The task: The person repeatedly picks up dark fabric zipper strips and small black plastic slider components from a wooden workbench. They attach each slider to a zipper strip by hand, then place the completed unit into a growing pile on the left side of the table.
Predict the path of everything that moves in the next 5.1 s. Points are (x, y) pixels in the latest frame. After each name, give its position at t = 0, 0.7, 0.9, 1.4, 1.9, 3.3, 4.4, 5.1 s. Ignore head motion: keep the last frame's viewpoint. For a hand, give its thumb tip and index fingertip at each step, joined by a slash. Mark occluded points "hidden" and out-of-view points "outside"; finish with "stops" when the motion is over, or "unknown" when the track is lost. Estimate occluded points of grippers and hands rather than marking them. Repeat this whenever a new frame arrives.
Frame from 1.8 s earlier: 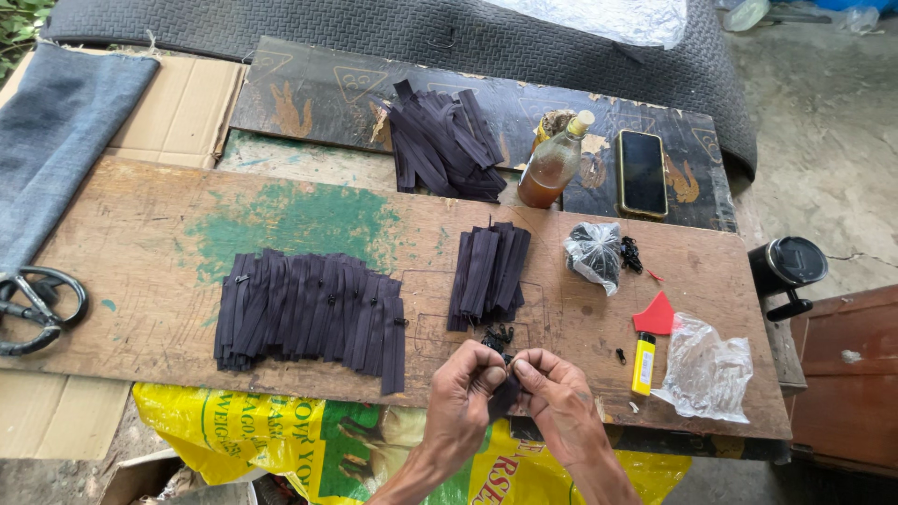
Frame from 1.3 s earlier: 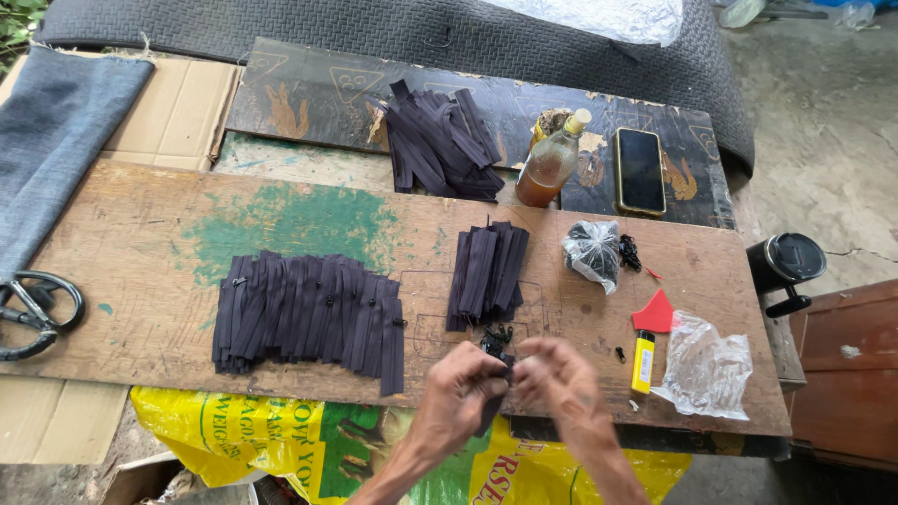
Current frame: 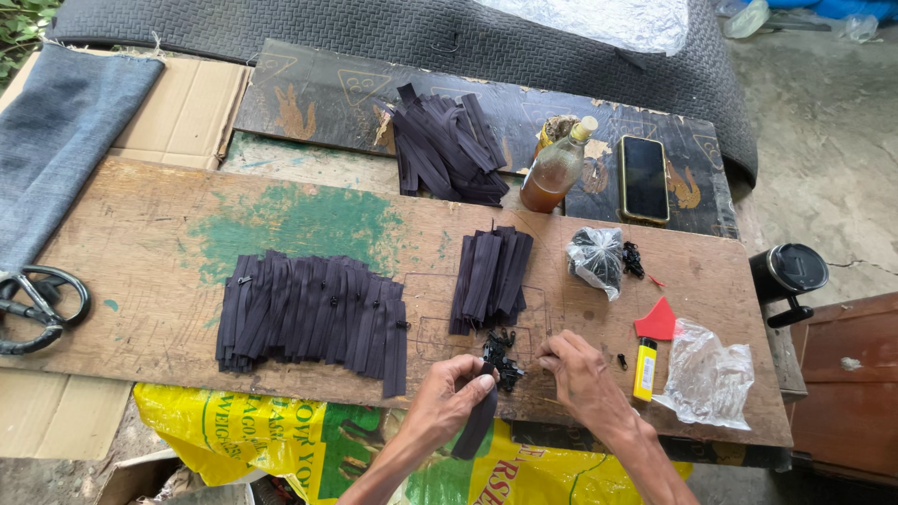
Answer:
dark fabric zipper strip: (477, 418) (484, 418) (496, 423) (495, 426) (499, 429) (496, 430) (504, 410) (508, 408)
small black zipper slider: (540, 356) (547, 365) (524, 370) (516, 376) (511, 381) (510, 382) (513, 399) (514, 395)
left hand: (493, 379)/(496, 382) (495, 379)/(500, 384) (504, 387)/(511, 384) (505, 385)/(509, 392) (511, 394)/(514, 401) (507, 386)/(509, 395) (502, 393)/(503, 400) (504, 393)/(505, 400)
right hand: (545, 358)/(543, 356) (552, 369)/(545, 357) (540, 372)/(531, 361) (530, 382)/(523, 371) (522, 391)/(515, 379) (521, 387)/(516, 372) (521, 405)/(523, 357) (521, 404)/(515, 369)

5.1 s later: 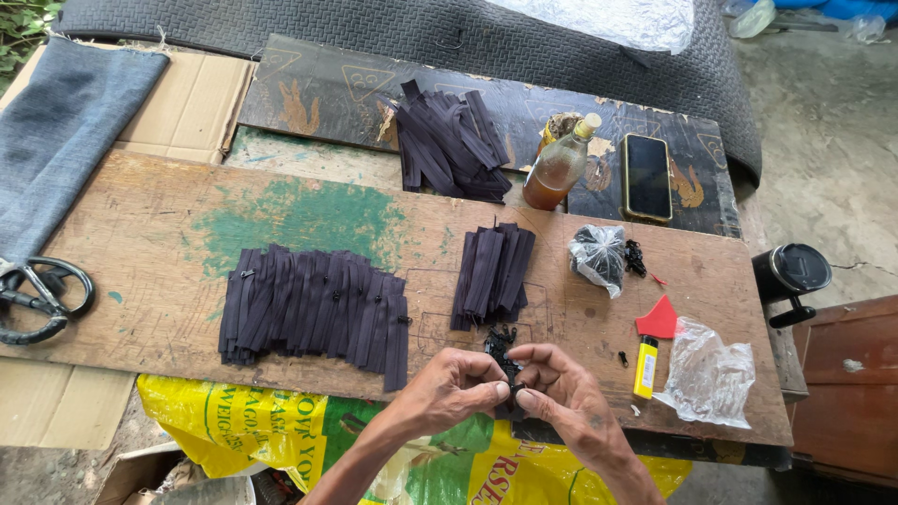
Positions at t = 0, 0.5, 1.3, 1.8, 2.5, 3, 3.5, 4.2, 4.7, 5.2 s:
small black zipper slider: (515, 391) (510, 389) (517, 384) (517, 385) (520, 379) (523, 379) (514, 374) (503, 374) (505, 384) hidden
left hand: (506, 390)/(506, 397) (504, 387)/(506, 391) (508, 384)/(511, 390) (506, 386)/(513, 389) (514, 381)/(517, 385) (512, 378)/(518, 383) (508, 377)/(511, 381) (497, 363)/(497, 372) (499, 351)/(503, 361) (516, 395)/(523, 348)
right hand: (522, 400)/(516, 366) (520, 399)/(513, 385) (525, 394)/(524, 372) (527, 393)/(523, 376) (528, 385)/(527, 376) (529, 386)/(532, 379) (526, 378)/(527, 374) (513, 391)/(512, 373) (514, 389)/(515, 385) (533, 357)/(529, 362)

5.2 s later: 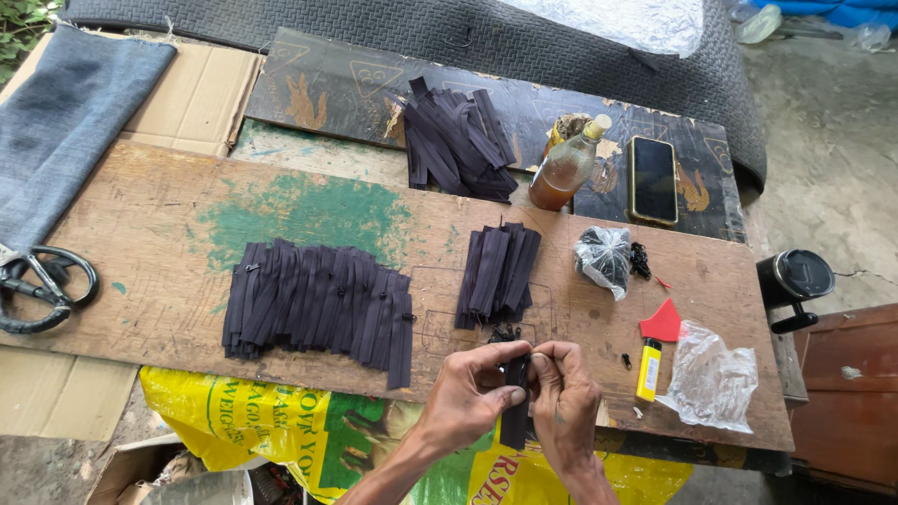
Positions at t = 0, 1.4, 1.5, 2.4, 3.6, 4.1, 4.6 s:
dark fabric zipper strip: (515, 401) (415, 351) (401, 349) (406, 317) stops
dark fabric zipper strip: hidden hidden hidden (512, 273) (544, 276) (498, 389) (505, 384)
left hand: (520, 393)/(528, 346) (425, 304)/(434, 295) (409, 304)/(409, 281) (504, 320)/(496, 285) (510, 316)/(491, 287) (504, 358)/(504, 349) (506, 355)/(505, 351)
right hand: (537, 355)/(533, 361) (519, 346)/(519, 332) (521, 331)/(520, 318) (506, 270)/(519, 237) (582, 259)/(579, 251) (515, 361)/(511, 359) (519, 359)/(516, 359)

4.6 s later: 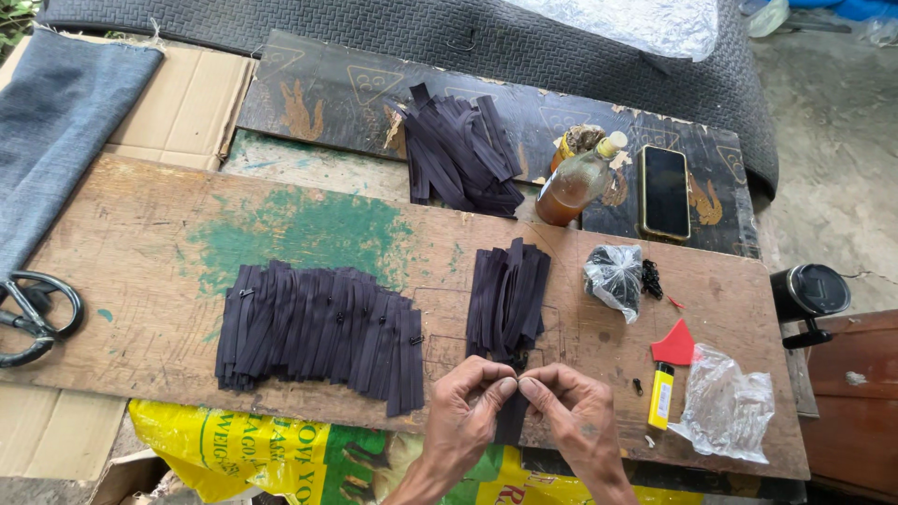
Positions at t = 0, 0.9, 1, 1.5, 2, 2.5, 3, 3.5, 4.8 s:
dark fabric zipper strip: (511, 412) (505, 425) (496, 415) (480, 404) (461, 376) (465, 393) (476, 414) (484, 421) (495, 452)
small black zipper slider: hidden hidden hidden hidden hidden hidden (529, 374) (540, 375) (515, 399)
left hand: (511, 383)/(511, 378) (510, 404)/(510, 395) (498, 398)/(497, 391) (493, 390)/(500, 382) (480, 342)/(485, 338) (482, 368)/(483, 364) (496, 381)/(493, 382) (497, 386)/(498, 391) (510, 406)/(513, 416)
right hand: (524, 384)/(521, 384) (531, 376)/(520, 376) (539, 375)/(528, 373) (542, 361)/(526, 352) (533, 370)/(506, 355) (544, 368)/(536, 359) (539, 372)/(536, 368) (544, 376)/(545, 367) (526, 402)/(521, 392)

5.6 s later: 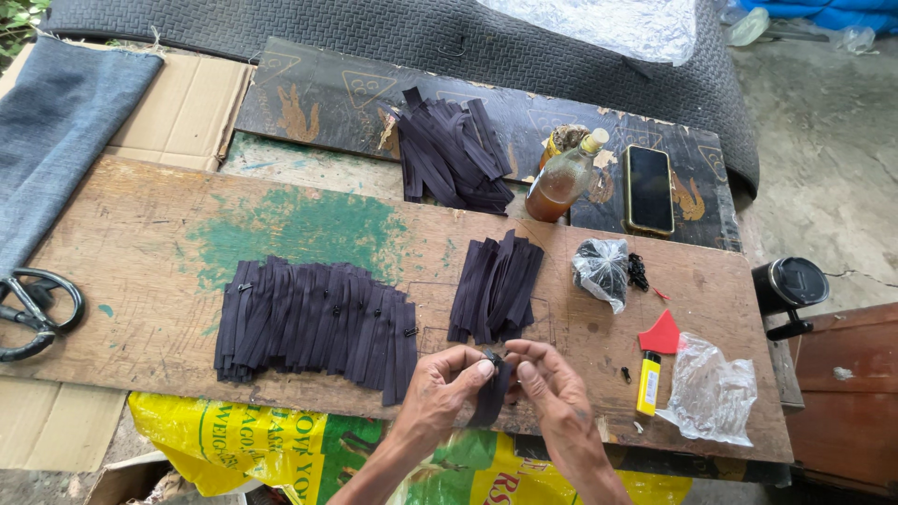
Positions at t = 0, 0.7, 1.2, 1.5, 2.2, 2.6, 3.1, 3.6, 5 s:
dark fabric zipper strip: (490, 394) (497, 404) (497, 405) (498, 405) (498, 402) (502, 401) (498, 408) (500, 415) (506, 420)
small black zipper slider: (498, 365) (508, 393) (508, 395) (507, 395) (506, 394) (512, 383) stops
left hand: (488, 365)/(493, 371) (492, 383)/(492, 394) (495, 390)/(495, 396) (492, 388)/(491, 398) (496, 394)/(495, 397) (499, 383)/(502, 388) (500, 381)/(504, 382) stops
right hand: (525, 367)/(512, 347) (514, 396)/(513, 358) (513, 402)/(513, 363) (514, 405)/(512, 364) (514, 402)/(505, 368) (518, 393)/(517, 363) (516, 396)/(512, 372) stops

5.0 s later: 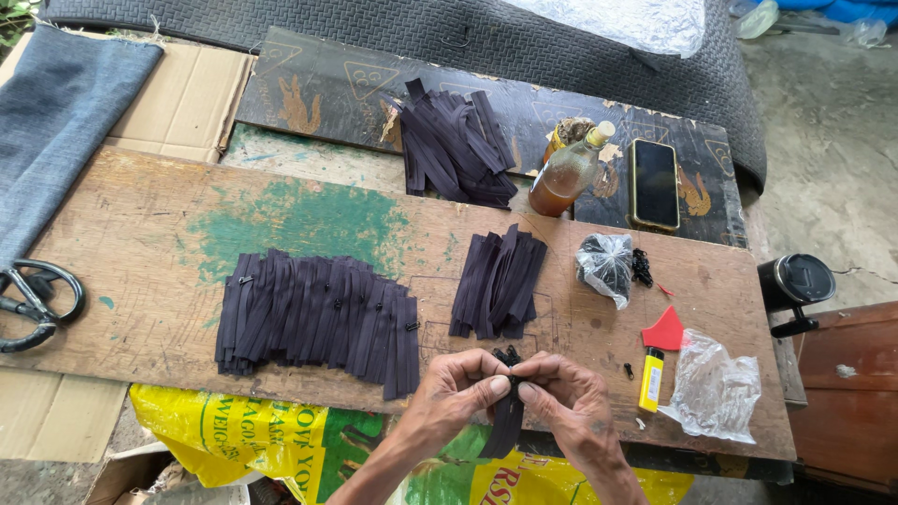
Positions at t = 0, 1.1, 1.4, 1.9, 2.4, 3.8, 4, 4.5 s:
dark fabric zipper strip: (507, 418) (505, 417) (493, 406) (499, 400) (491, 398) (486, 402) (486, 400) (493, 391)
left hand: (505, 382)/(509, 381) (507, 380)/(508, 382) (500, 369)/(500, 375) (499, 373)/(500, 373) (494, 368)/(494, 375) (489, 355)/(492, 356) (482, 348)/(483, 355) (498, 389)/(497, 338)
right hand: (523, 391)/(518, 374) (519, 386)/(524, 385) (511, 388)/(514, 383) (502, 396)/(514, 373) (514, 385)/(518, 376) (509, 379)/(507, 374) (506, 379)/(506, 373) (509, 371)/(511, 368)

